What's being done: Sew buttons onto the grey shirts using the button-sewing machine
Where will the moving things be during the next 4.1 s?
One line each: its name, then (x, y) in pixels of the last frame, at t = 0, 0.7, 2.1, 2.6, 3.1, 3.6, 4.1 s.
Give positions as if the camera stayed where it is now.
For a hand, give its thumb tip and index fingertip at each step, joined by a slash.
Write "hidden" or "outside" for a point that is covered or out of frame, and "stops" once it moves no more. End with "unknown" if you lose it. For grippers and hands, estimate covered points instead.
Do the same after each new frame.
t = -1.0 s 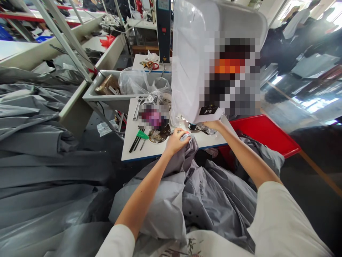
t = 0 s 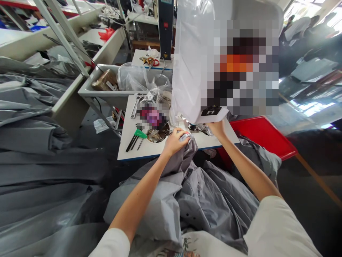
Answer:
right hand: (206, 121)/(206, 123) (191, 134)/(191, 135) (199, 151)/(194, 148) (207, 128)/(204, 128) (205, 122)/(202, 122) (189, 134)/(187, 134) (196, 132)/(193, 137)

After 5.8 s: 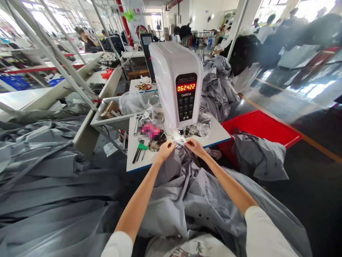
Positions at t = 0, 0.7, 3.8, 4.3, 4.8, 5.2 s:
grey shirt: (187, 193) (186, 187) (181, 193) (178, 192) (175, 189) (175, 183)
left hand: (176, 144)/(174, 146) (171, 155)/(168, 163) (194, 210)/(195, 210) (190, 207)/(192, 210) (186, 194)/(188, 198) (181, 172)/(182, 179)
right hand: (184, 143)/(186, 145) (188, 156)/(188, 161) (182, 139)/(181, 139) (180, 138)/(181, 140) (181, 139)/(180, 139) (186, 141)/(185, 138)

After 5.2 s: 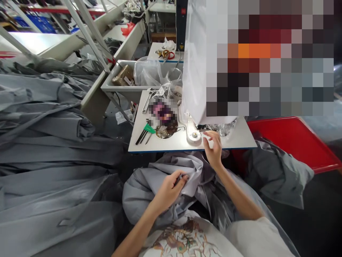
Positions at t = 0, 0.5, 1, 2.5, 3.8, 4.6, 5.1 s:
grey shirt: (176, 186) (189, 180) (190, 171) (194, 175) (196, 177) stops
left hand: (187, 176)/(186, 182) (193, 140)/(188, 148) (192, 130)/(189, 136) (196, 136)/(195, 133) stops
right hand: (204, 139)/(202, 134) (204, 142)/(204, 146) (201, 130)/(202, 133) (230, 130)/(227, 129) (226, 128)/(223, 127) stops

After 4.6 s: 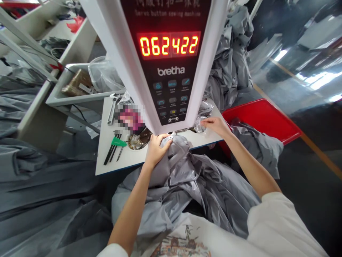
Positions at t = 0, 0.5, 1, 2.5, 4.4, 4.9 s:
grey shirt: (181, 184) (181, 185) (180, 184) (171, 186) (173, 185) (174, 184)
right hand: (201, 124)/(200, 123) (200, 125)/(200, 125) (198, 128)/(198, 127) (173, 139)/(169, 138) unknown

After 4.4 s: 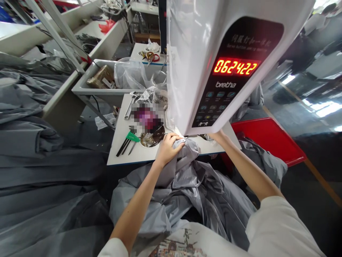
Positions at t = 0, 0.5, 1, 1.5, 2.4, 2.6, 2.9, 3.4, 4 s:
grey shirt: (181, 187) (181, 187) (181, 187) (180, 185) (179, 186) (178, 189) (179, 193) (177, 199) (180, 201)

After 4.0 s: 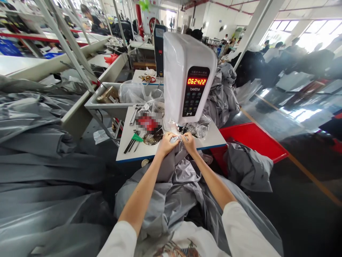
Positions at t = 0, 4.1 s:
grey shirt: (179, 187) (184, 207)
left hand: (179, 140)/(177, 138) (168, 173)/(168, 166)
right hand: (182, 135)/(183, 137) (201, 205)/(200, 205)

